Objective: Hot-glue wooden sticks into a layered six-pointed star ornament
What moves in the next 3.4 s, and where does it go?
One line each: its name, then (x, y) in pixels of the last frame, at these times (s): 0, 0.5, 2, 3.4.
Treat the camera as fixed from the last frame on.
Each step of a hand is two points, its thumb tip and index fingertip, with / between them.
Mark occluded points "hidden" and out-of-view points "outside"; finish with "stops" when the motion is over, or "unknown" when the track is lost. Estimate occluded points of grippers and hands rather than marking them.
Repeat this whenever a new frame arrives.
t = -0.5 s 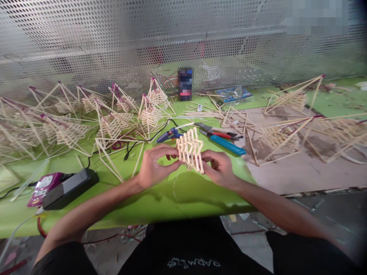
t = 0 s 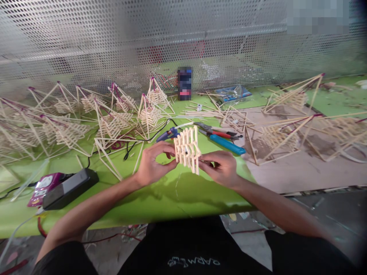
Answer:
left hand: (177, 160)/(179, 154) (177, 160)/(179, 155) (180, 159)/(178, 150) (180, 153)/(179, 147)

